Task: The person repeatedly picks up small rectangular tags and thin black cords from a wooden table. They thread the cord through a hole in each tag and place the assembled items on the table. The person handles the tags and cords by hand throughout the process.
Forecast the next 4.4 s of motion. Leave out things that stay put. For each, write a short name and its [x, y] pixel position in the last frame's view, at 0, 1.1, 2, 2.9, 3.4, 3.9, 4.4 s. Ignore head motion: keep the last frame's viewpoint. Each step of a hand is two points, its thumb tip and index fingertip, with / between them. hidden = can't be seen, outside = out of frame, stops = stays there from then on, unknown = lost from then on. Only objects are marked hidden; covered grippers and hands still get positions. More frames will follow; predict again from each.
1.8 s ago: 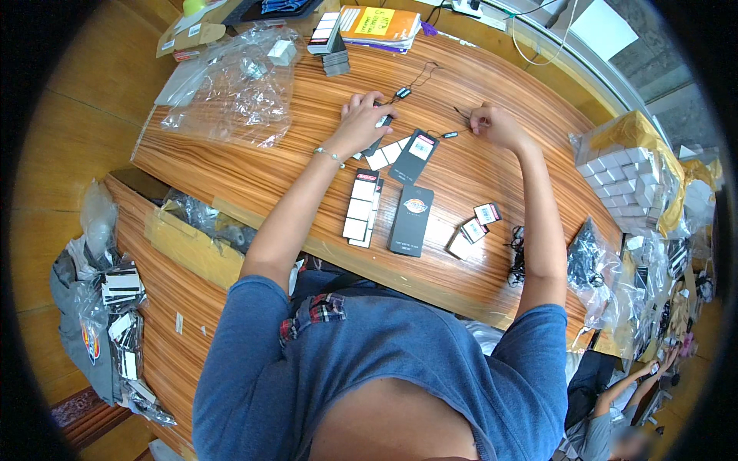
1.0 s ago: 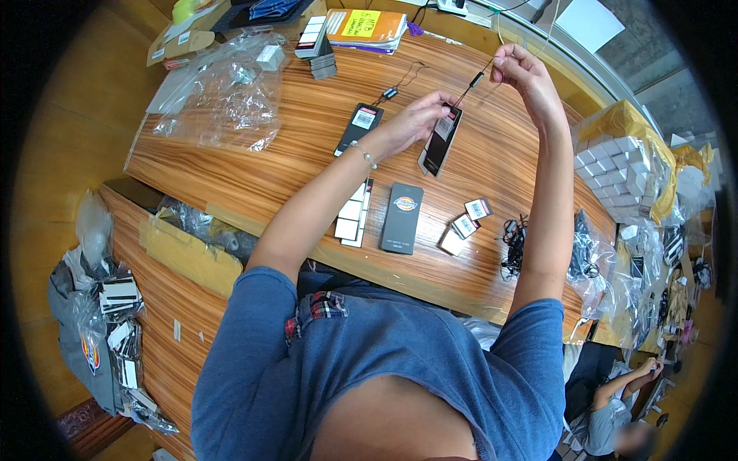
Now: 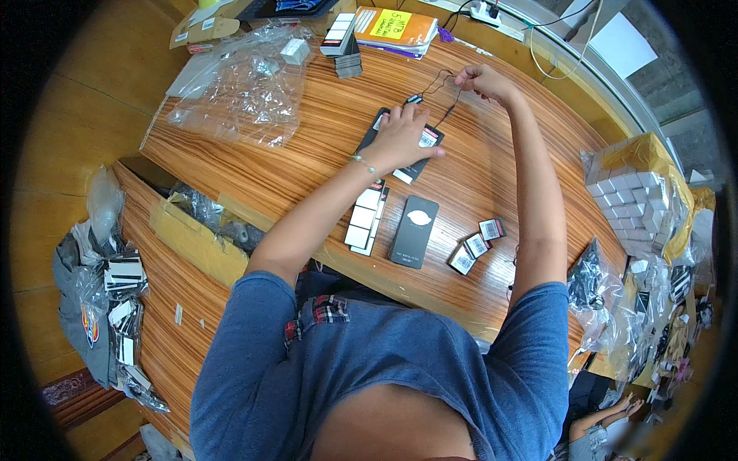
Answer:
assembled black hang tag set with cord: [374, 130] [399, 138] [401, 119] [405, 140] [400, 138] stops
left hand: [435, 150]/[425, 116] [405, 143]/[419, 123] [417, 170]/[440, 154] [412, 141]/[427, 123] [399, 137]/[406, 125] [405, 135]/[412, 115] [404, 135]/[413, 118]
right hand: [463, 87]/[461, 84] [438, 142]/[436, 122] [449, 93]/[445, 72] [547, 125]/[551, 94] [433, 160]/[431, 140] [451, 156]/[451, 134] [431, 160]/[428, 140]

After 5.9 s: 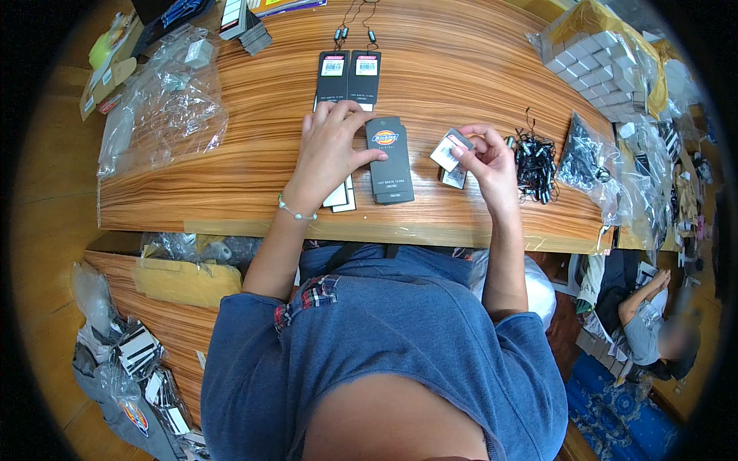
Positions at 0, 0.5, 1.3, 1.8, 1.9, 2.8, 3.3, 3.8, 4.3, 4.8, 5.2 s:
black Dickies logo tag: [389, 158] [389, 160] [410, 174] [483, 206] [497, 202] [473, 175] [450, 181] [389, 119] [370, 112] [382, 116] [385, 115]
small barcode tag: [451, 150] [422, 163] [406, 158] [483, 201] [496, 198] [471, 172] [450, 178] [389, 114] [372, 106] [381, 111] [386, 116]
thin black cord with plastic seal: hidden hidden [574, 177] [562, 166] [535, 162] [474, 140] [487, 127] [453, 104] [401, 150] [401, 128] [397, 130]
left hand: [381, 159]/[372, 114] [385, 149]/[376, 120] [400, 157]/[400, 137] [474, 196]/[482, 189] [488, 192]/[497, 184] [459, 172]/[467, 160] [441, 175]/[449, 163] [380, 117]/[377, 99] [364, 108]/[359, 93] [379, 120]/[373, 105] [383, 128]/[381, 112]
right hand: [454, 149]/[459, 131] [426, 161]/[434, 140] [573, 175]/[574, 176] [579, 173]/[578, 159] [550, 167]/[551, 154] [493, 141]/[469, 137] [558, 98]/[524, 76] [447, 107]/[441, 87] [392, 116]/[397, 115] [397, 115]/[404, 117] [405, 114]/[403, 122]

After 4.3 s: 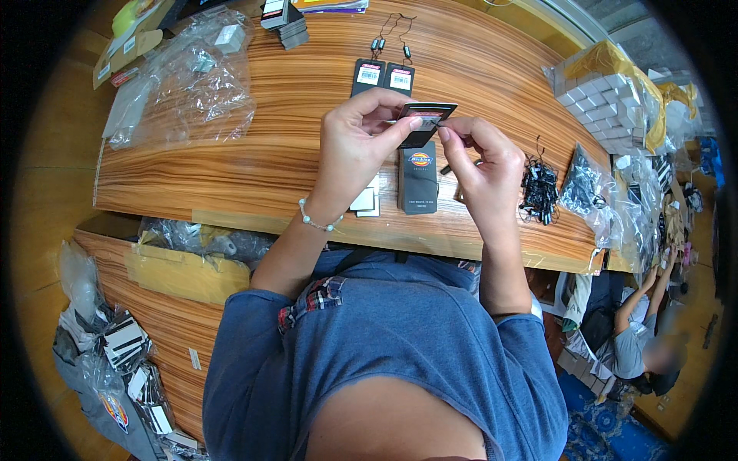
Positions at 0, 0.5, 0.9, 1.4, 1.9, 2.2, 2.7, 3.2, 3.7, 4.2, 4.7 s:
black Dickies logo tag: [422, 126] [431, 130] [436, 131] [426, 131] [426, 125] [429, 203] [412, 215] [406, 202] [411, 206] [423, 212] [441, 207]
small barcode tag: [424, 120] [431, 126] [437, 132] [437, 155] [436, 180] [435, 197] hidden hidden hidden hidden hidden
thin black cord with plastic seal: [447, 165] [447, 145] [443, 146] [445, 161] [448, 162] [469, 176] [444, 184] [421, 156] [436, 162] [449, 172] [490, 159]
long white tag with black borders: [363, 201] [363, 201] [363, 201] [363, 201] [363, 201] [363, 201] [360, 169] [388, 167] [406, 165] [411, 155] [416, 145]
left hand: [417, 121]/[414, 106] [428, 134]/[424, 120] [433, 142]/[433, 127] [427, 143]/[435, 130] [427, 154]/[445, 146] [393, 161]/[394, 119] [356, 154]/[348, 126] [400, 156]/[402, 136] [415, 165]/[427, 149] [440, 174]/[448, 159] [433, 184]/[451, 179]
right hand: [444, 133]/[447, 132] [446, 132]/[452, 135] [451, 132]/[449, 139] [451, 133]/[450, 128] [481, 118]/[475, 117] [521, 129]/[512, 116] [451, 149]/[450, 131] [424, 153]/[435, 123] [442, 158]/[453, 123] [458, 163]/[468, 133] [525, 139]/[518, 138]

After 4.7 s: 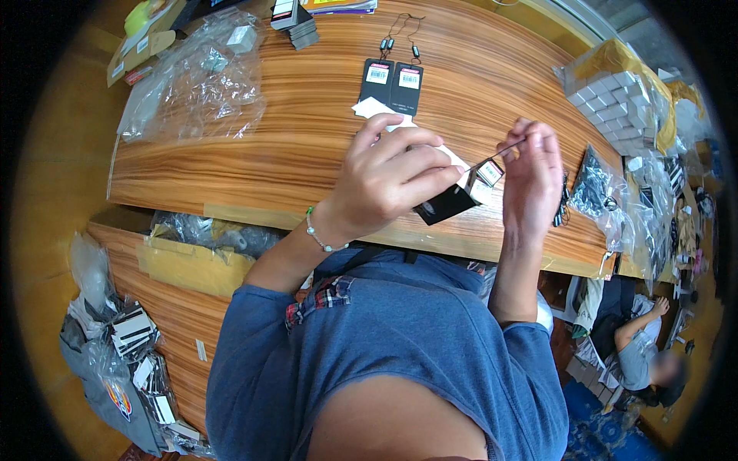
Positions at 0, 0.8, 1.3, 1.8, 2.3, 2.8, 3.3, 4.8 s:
black Dickies logo tag: [446, 204] [417, 185] [407, 142] [418, 137] [438, 132] [407, 148] [438, 179] [417, 191]
small barcode tag: hidden hidden [408, 140] [408, 140] [436, 134] [412, 148] [437, 176] [421, 190]
thin black cord with plastic seal: [496, 156] [488, 112] [483, 129] [467, 127] [420, 124] [430, 133] [438, 145] [429, 133]
long white tag with black borders: [421, 141] [463, 174] [426, 176] [435, 124] [451, 122] hidden hidden hidden
left hand: [438, 180]/[455, 174] [446, 172]/[451, 136] [434, 153]/[424, 136] [430, 155]/[424, 130] [415, 132]/[414, 119] [418, 130]/[426, 121] [426, 139]/[434, 135] [440, 133]/[440, 105]
right hand: [531, 135]/[524, 134] [536, 111]/[525, 103] [542, 109]/[535, 105] [492, 113]/[487, 112] [538, 115]/[532, 106] [457, 142]/[467, 119] [450, 150]/[459, 129] [442, 150]/[429, 139]

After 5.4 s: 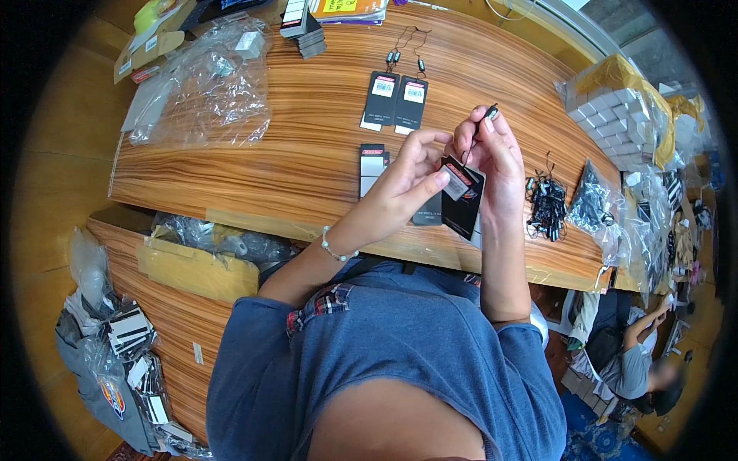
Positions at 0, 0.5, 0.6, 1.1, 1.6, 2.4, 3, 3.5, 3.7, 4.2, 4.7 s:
black Dickies logo tag: [462, 201] [427, 124] [426, 111] [415, 98] [412, 104] stops
small barcode tag: [455, 180] [428, 101] [426, 88] [413, 80] [411, 90] stops
thin black cord with plastic seal: [489, 115] [474, 52] [464, 39] [433, 45] [422, 61] [419, 67] [414, 62] stops
long white tag with black borders: [475, 232] [404, 161] [404, 149] [405, 125] stops
black Dickies logo tag: [428, 210] [428, 210] [428, 210] [428, 210] [428, 210] [428, 210] [428, 210] [428, 210] [428, 210] [428, 210] [438, 187]
left hand: [449, 175]/[450, 139] [425, 97]/[437, 78] [425, 85]/[433, 67] [408, 82]/[413, 70] [406, 81]/[405, 65] [353, 66]/[352, 59] [433, 189]/[422, 152] [435, 183]/[425, 145] [433, 184]/[424, 147] [432, 181]/[425, 148] [429, 188]/[422, 151]
right hand: [489, 121]/[474, 116] [496, 32]/[477, 39] [487, 11]/[470, 19] outside/[453, 2] [437, 13]/[429, 16] [433, 15]/[432, 16] [495, 186]/[508, 183] [486, 187]/[497, 175] [487, 189]/[495, 176] [490, 186]/[498, 175] [486, 198]/[492, 178]

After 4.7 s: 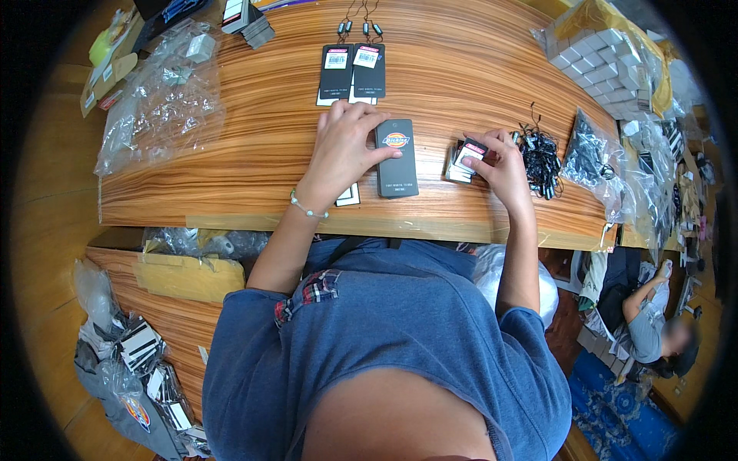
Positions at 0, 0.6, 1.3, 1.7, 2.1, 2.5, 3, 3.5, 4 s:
black Dickies logo tag: [397, 157] [401, 161] [413, 173] [451, 177] [477, 188] [440, 197] [409, 140] [406, 116] [412, 113]
small barcode tag: [469, 156] [438, 163] [412, 162] [451, 173] [478, 187] [443, 195] [411, 133] [405, 115] [411, 113]
thin black cord with plastic seal: hidden hidden [532, 134] [596, 143] [500, 153] [464, 158] [483, 126] [431, 168] [433, 169]
left hand: [398, 158]/[385, 119] [398, 141]/[395, 125] [400, 149]/[402, 133] [443, 162]/[450, 155] [480, 176]/[486, 171] [443, 185]/[451, 178] [404, 129]/[407, 109] [397, 112]/[397, 94] [406, 118]/[404, 98]
right hand: [466, 160]/[470, 137] [440, 160]/[448, 135] [536, 139]/[542, 136] [599, 130]/[595, 123] [519, 149]/[508, 137] [567, 138]/[555, 101] [494, 131]/[489, 101] [422, 126]/[430, 118] [430, 121]/[433, 117]

